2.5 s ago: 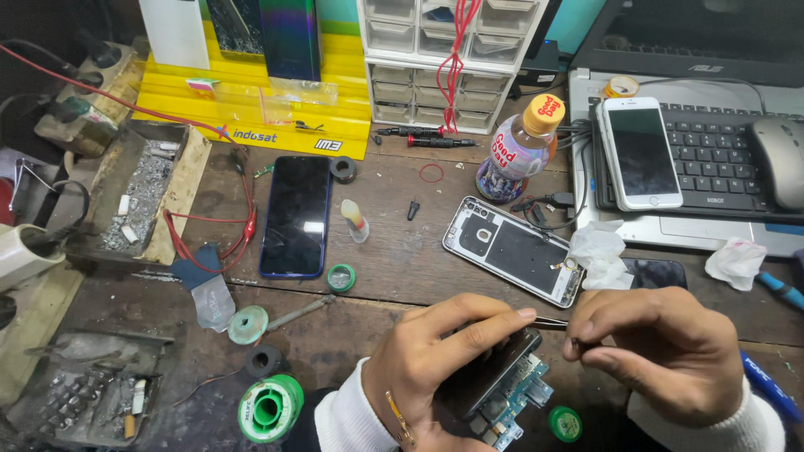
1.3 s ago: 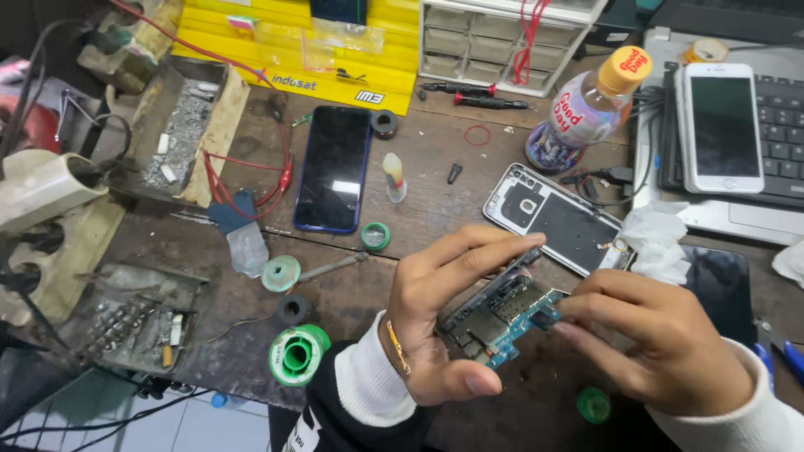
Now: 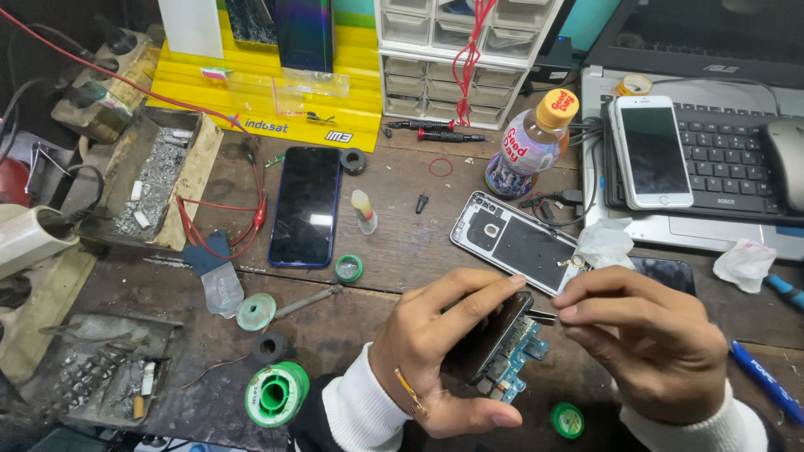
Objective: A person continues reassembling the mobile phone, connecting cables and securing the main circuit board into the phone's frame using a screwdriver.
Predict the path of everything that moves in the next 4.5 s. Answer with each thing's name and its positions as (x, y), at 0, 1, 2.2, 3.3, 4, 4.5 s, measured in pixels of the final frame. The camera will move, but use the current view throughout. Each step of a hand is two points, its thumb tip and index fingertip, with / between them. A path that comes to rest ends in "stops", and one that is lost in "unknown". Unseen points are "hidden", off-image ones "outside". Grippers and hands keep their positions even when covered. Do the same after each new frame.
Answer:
opened Samsung phone with exposed battery: (490, 339) (498, 358) (499, 357) (502, 357) (503, 340) (491, 359)
blue main circuit board: (515, 362) (520, 382) (520, 383) (519, 383) (512, 359) (508, 324)
left hand: (518, 423)/(522, 283) (516, 443)/(535, 302) (519, 440)/(540, 308) (519, 437)/(540, 306) (502, 398)/(551, 318) (464, 317)/(539, 338)
right hand: (571, 327)/(569, 318) (567, 375)/(552, 367) (552, 384)/(554, 374) (560, 377)/(548, 367) (557, 364)/(560, 340) (539, 321)/(559, 304)

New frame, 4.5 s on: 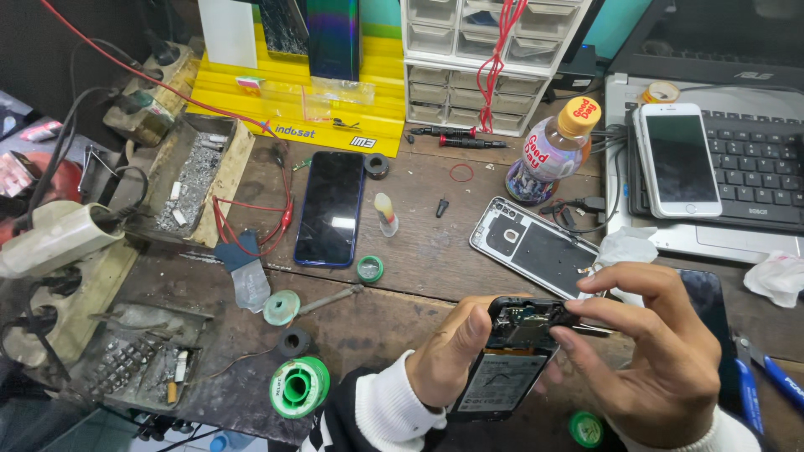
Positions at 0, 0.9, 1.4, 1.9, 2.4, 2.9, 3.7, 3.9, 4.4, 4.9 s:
opened Samsung phone with exposed battery: (507, 358) (509, 356) (515, 358) (518, 359) (515, 364) (509, 362) (527, 374) (527, 372) (528, 372) (520, 377)
blue main circuit board: (525, 325) (521, 318) (526, 321) (529, 325) (528, 320) (524, 320) (528, 335) (527, 333) (528, 333) (540, 331)
left hand: (482, 314)/(556, 340) (530, 332)/(567, 331) (542, 332)/(556, 337) (538, 338)/(543, 344) (540, 332)/(562, 335) (542, 342)/(562, 332) (553, 358)/(535, 356) (547, 354)/(529, 351) (558, 356)/(559, 368) (555, 352)/(570, 355)
right hand: (556, 323)/(577, 307) (579, 318)/(568, 293) (579, 316)/(569, 300) (596, 321)/(566, 303) (575, 326)/(552, 310) (571, 324)/(557, 283) (559, 320)/(540, 296) (549, 322)/(536, 295) (543, 320)/(537, 294) (559, 322)/(546, 294)

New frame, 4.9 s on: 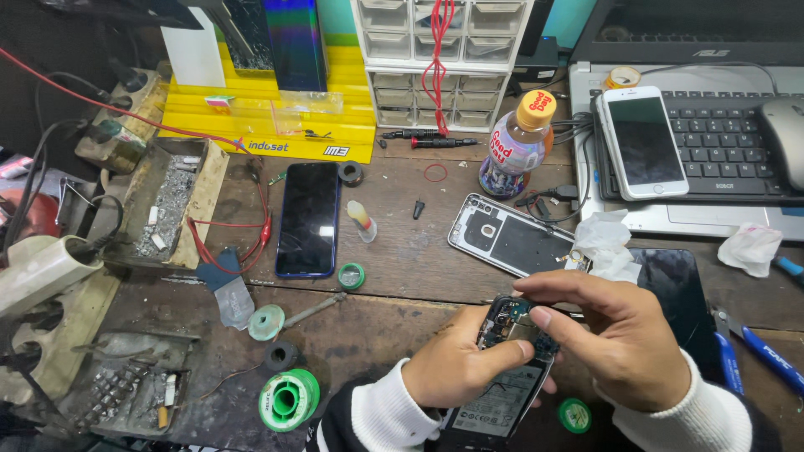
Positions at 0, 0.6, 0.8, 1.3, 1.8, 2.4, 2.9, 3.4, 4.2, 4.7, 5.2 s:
opened Samsung phone with exposed battery: (502, 374) (507, 367) (512, 361) (515, 368) (514, 362) (517, 366) (504, 351) (501, 348) (521, 350) (505, 351) (510, 348)
blue main circuit board: (519, 326) (525, 314) (530, 313) (531, 316) (531, 318) (518, 320) (514, 305) (510, 299) (518, 351) (513, 300) (517, 308)
left hand: (533, 347)/(550, 348) (537, 341)/(553, 325) (519, 325)/(546, 319) (529, 326)/(534, 346) (527, 320)/(548, 343) (530, 324)/(518, 352) (506, 310)/(544, 305) (503, 303)/(536, 306) (516, 360)/(535, 329) (487, 334)/(536, 295) (509, 337)/(526, 332)
right hand: (536, 316)/(522, 290) (530, 321)/(521, 278) (534, 319)/(527, 272) (529, 314)/(523, 288) (547, 305)/(526, 285) (533, 305)/(523, 290) (567, 288)/(545, 287) (563, 282)/(541, 287) (543, 352)/(543, 326) (526, 321)/(526, 283) (535, 330)/(533, 284)

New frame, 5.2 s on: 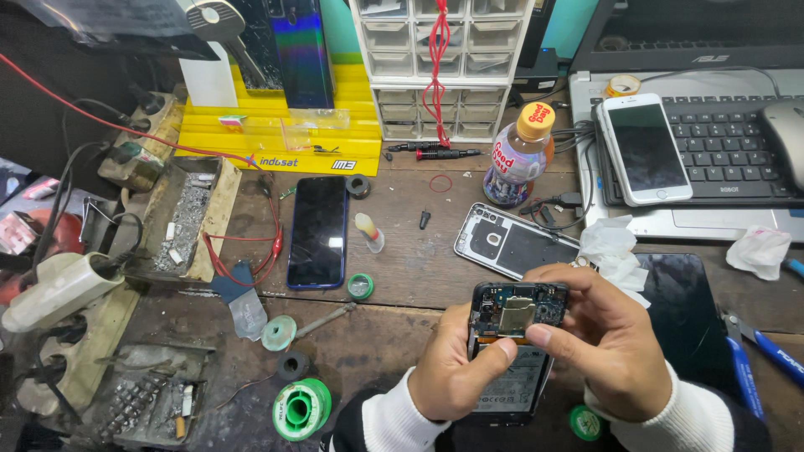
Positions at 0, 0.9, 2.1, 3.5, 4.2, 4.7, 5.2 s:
opened Samsung phone with exposed battery: (513, 352) (526, 357) (529, 354) (465, 304) (457, 292) (479, 305) (480, 306)
blue main circuit board: (518, 311) (532, 325) (540, 312) (457, 250) (442, 233) (473, 248) (474, 252)
left hand: (511, 340)/(527, 334) (525, 348)/(535, 343) (511, 329)/(522, 341) (465, 298)/(478, 245) (462, 295)/(473, 248) (490, 310)/(509, 269) (492, 311)/(496, 269)
right hand: (536, 333)/(534, 287) (535, 333)/(544, 301) (543, 317)/(552, 287) (571, 253)/(578, 258) (534, 339)/(504, 317) (556, 298)/(537, 269) (548, 302)/(530, 277)

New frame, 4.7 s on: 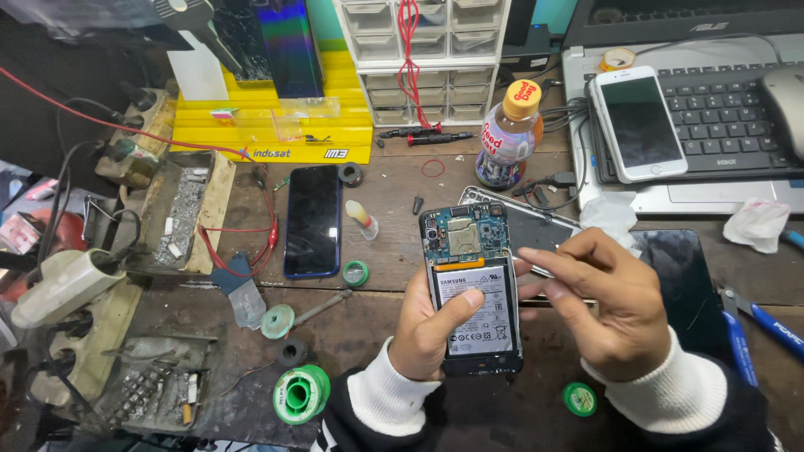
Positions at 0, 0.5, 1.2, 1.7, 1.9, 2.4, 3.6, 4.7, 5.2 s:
opened Samsung phone with exposed battery: (471, 290) (473, 291) (451, 277) (432, 275) (431, 275) (442, 281) (525, 230) (498, 248) (500, 248)
blue main circuit board: (464, 234) (466, 237) (437, 225) (410, 222) (409, 222) (425, 225) (520, 171) (487, 204) (489, 204)
left hand: (481, 294)/(502, 254) (484, 296)/(489, 253) (462, 278)/(479, 241) (441, 269)/(460, 236) (438, 269)/(464, 237) (452, 279)/(486, 251) (504, 295)/(502, 275) (427, 257)/(419, 260) (444, 261)/(433, 262)
right hand: (549, 281)/(529, 252) (541, 285)/(522, 260) (522, 312)/(499, 290) (520, 327)/(488, 316) (522, 335)/(490, 322) (540, 323)/(505, 315) (550, 270)/(537, 232) (527, 294)/(528, 251) (527, 292)/(528, 250)

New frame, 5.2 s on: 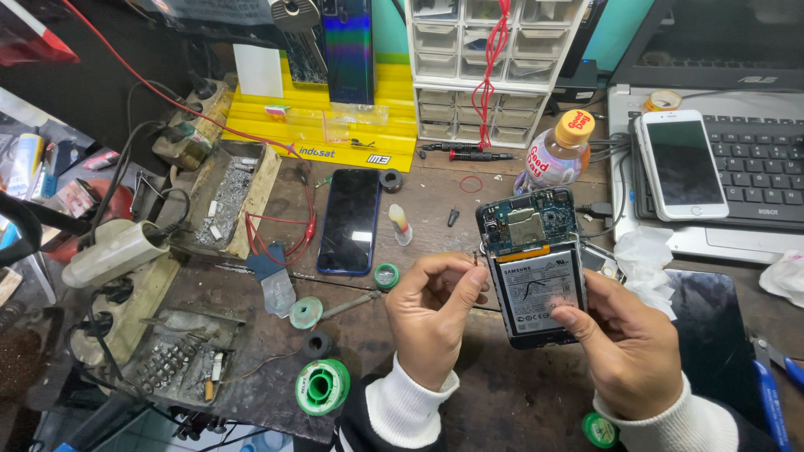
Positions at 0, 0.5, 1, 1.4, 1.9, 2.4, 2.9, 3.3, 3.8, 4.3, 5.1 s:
opened Samsung phone with exposed battery: (534, 269) (532, 269) (533, 270) (531, 270) (531, 271) (528, 286) (527, 282) (529, 277) (530, 276) (533, 271) (538, 269)
blue main circuit board: (528, 225) (523, 225) (525, 225) (522, 225) (521, 227) (520, 240) (517, 235) (520, 230) (521, 230) (523, 225) (531, 221)
left hand: (483, 274)/(472, 273) (479, 267)/(475, 262) (481, 274)/(477, 272) (484, 271)/(481, 273) (484, 270)/(479, 274) (495, 293)/(505, 258) (488, 286)/(493, 255) (497, 286)/(494, 256) (487, 280)/(484, 265) (477, 274)/(471, 268) (489, 290)/(491, 239)
right hand: (557, 315)/(562, 274) (557, 316)/(562, 275) (560, 313)/(554, 272) (556, 312)/(553, 273) (556, 313)/(551, 274) (557, 323)/(544, 282) (555, 318)/(540, 283) (559, 316)/(547, 279) (559, 315)/(550, 277) (560, 311)/(555, 272) (565, 308)/(559, 270)

